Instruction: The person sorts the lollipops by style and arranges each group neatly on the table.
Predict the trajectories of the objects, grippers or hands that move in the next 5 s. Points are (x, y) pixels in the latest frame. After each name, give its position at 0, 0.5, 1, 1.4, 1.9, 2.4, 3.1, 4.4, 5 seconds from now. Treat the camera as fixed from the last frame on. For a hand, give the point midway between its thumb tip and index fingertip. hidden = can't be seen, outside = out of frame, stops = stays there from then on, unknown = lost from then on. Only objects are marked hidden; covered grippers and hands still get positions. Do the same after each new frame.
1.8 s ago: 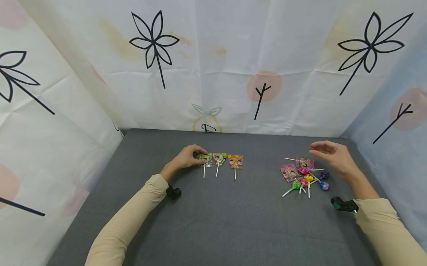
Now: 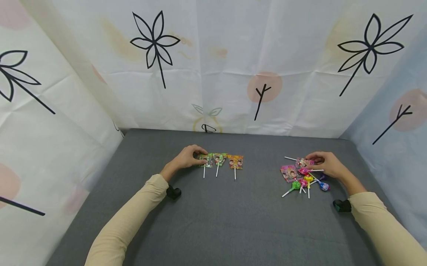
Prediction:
flat lollipop in pink wrapper: (303, 163) (303, 162) (307, 160) (316, 157) (320, 156) (319, 155) (306, 153) (270, 164) (264, 165)
right hand: (307, 163) (307, 162) (314, 159) (323, 154) (329, 151) (328, 147) (310, 146) (270, 160) (262, 161)

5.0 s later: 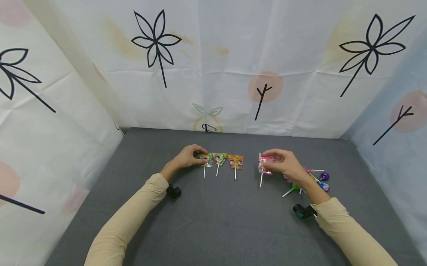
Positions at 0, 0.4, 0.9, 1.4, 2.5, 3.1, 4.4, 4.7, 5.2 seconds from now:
flat lollipop in pink wrapper: (265, 165) (259, 165) (253, 165) stops
right hand: (263, 161) (257, 160) (251, 161) (250, 160) (252, 159) (268, 158) (310, 170) (316, 169) (312, 165)

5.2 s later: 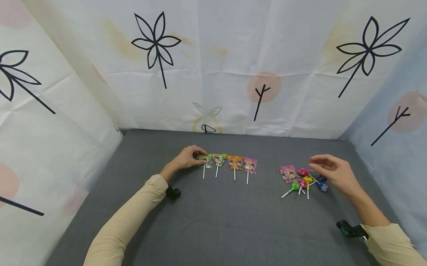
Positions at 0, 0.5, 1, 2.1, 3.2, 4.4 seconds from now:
right hand: (311, 165) (296, 163) (290, 165) (288, 171) (293, 162) (288, 160)

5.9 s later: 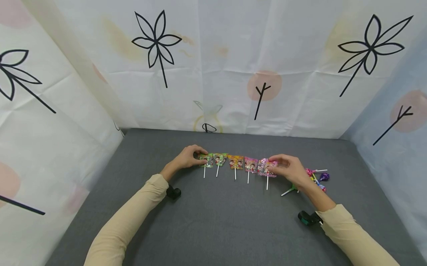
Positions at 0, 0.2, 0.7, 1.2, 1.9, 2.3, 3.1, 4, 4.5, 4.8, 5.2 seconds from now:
right hand: (268, 166) (268, 164) (268, 164) (268, 165) (268, 165) (268, 166) (275, 162) (302, 167) (317, 171) (321, 171) (318, 168)

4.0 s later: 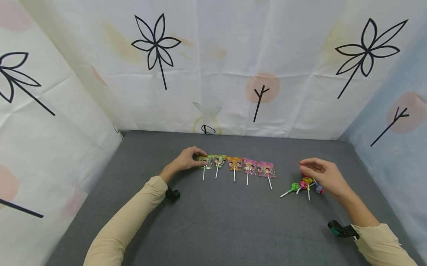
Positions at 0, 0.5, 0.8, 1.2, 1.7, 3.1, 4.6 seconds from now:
round pink lollipop: hidden (306, 173) (306, 173) (306, 173) (306, 173) (312, 163) (272, 170)
right hand: (301, 168) (315, 172) (320, 172) (317, 170) (309, 170) (312, 163) (272, 170)

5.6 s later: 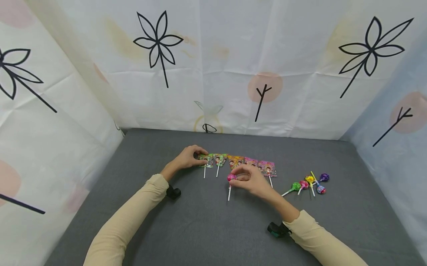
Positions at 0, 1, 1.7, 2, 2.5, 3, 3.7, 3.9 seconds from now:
round pink lollipop: (232, 179) (203, 189) stops
left hand: (206, 160) (206, 159) (206, 159) (206, 159) (206, 160) (203, 157) (187, 173) (190, 177)
right hand: (229, 180) (200, 189) (200, 190) (200, 191) (200, 191) (206, 186) (243, 184) (257, 184)

